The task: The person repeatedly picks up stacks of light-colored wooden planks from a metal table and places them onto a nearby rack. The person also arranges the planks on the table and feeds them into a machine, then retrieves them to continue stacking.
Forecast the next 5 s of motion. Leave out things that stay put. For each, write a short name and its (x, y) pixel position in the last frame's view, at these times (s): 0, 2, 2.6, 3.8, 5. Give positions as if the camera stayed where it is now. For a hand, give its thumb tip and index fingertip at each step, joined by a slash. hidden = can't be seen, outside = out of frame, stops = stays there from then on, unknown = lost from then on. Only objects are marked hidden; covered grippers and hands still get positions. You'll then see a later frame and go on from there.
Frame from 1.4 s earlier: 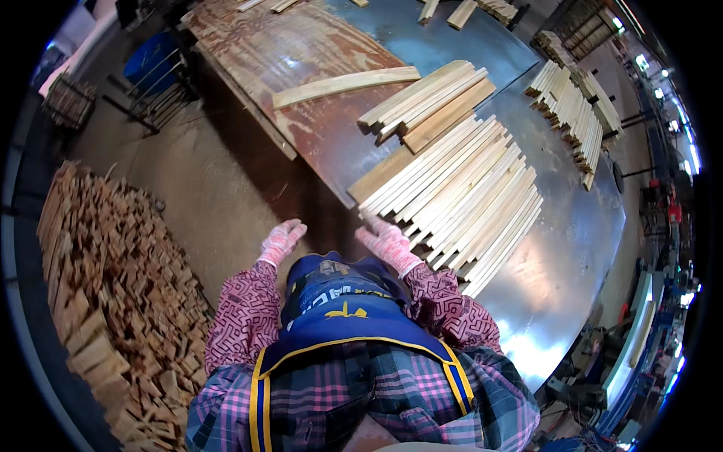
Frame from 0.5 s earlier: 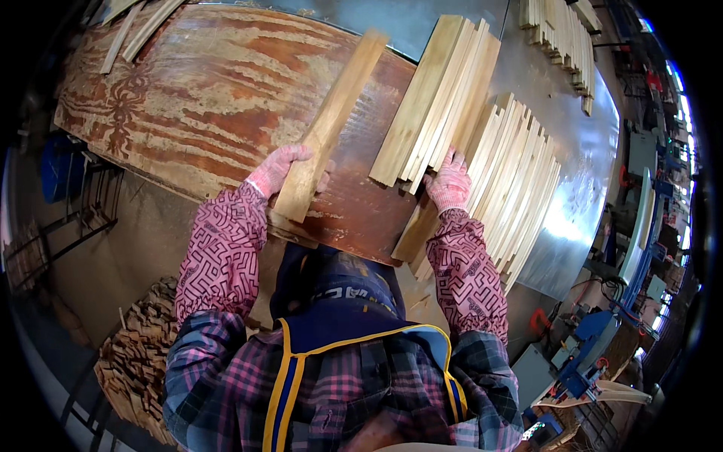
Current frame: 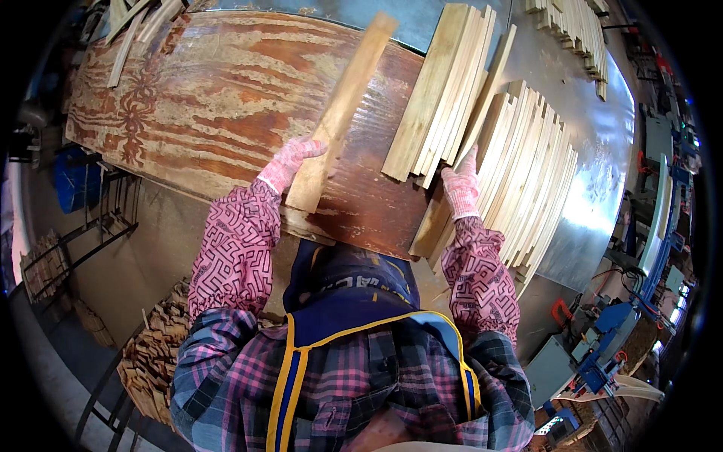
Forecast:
large stack of light wooden planks: (520, 181) (520, 181) (520, 181) (490, 127) (486, 112)
single light wooden plank: (342, 111) (412, 121) (421, 208) hidden hidden
single tan wooden plank: (483, 102) (449, 145) hidden hidden hidden
left hand: (323, 145)/(331, 146) (399, 148)/(377, 119) (405, 228)/(388, 189) (392, 187)/(384, 153) (488, 159)/(491, 136)
right hand: (443, 170)/(475, 145) (427, 166)/(457, 158) (452, 238)/(451, 223) (453, 200)/(444, 194) (476, 141)/(475, 131)

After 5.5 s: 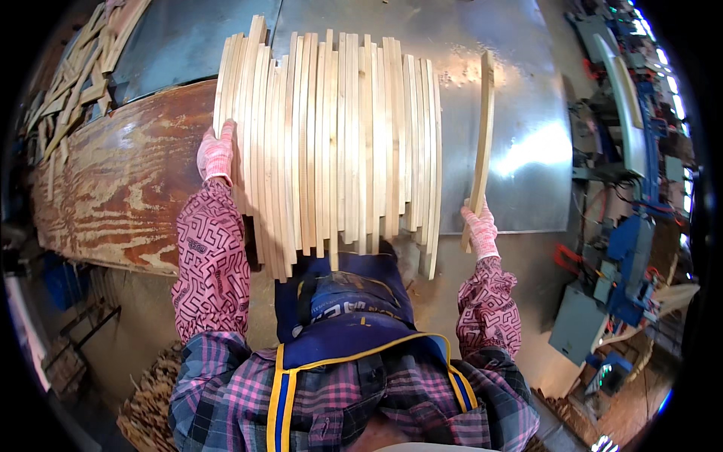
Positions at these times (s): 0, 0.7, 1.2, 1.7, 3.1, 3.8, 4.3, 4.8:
large stack of light wooden planks: (330, 147) (482, 159) (490, 166) (524, 167) (506, 168) (524, 164) (528, 155) (533, 129)
single brownish wooden plank: (482, 147) (560, 145) (564, 166) (570, 126) (518, 36) (472, 13) stops
left hand: (228, 122)/(208, 130) (450, 176)/(415, 162) (446, 174)/(404, 178) (515, 221)/(494, 232) (526, 222)/(522, 247) (532, 250)/(523, 262) (548, 224)/(538, 217) (559, 173)/(550, 174)
right hand: (461, 206)/(474, 192) (551, 175)/(549, 176) (547, 180)/(541, 174) (563, 143)/(556, 138) (523, 54)/(518, 52) (503, 83)/(493, 74) (513, 66)/(510, 83) (514, 72)/(500, 81)

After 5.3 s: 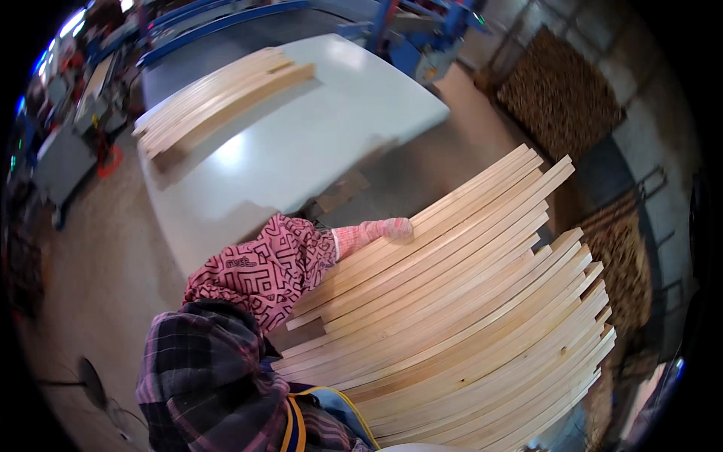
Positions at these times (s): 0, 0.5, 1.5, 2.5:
large stack of light wooden planks: (458, 322) (529, 243) (579, 309) (517, 365)
left hand: (402, 228)/(419, 232) (430, 224)/(444, 205) (535, 242)/(549, 230) (525, 307)/(542, 280)
right hand: (509, 346)/(504, 336) (543, 306)/(535, 298) (578, 360)/(572, 351) (545, 405)/(538, 407)

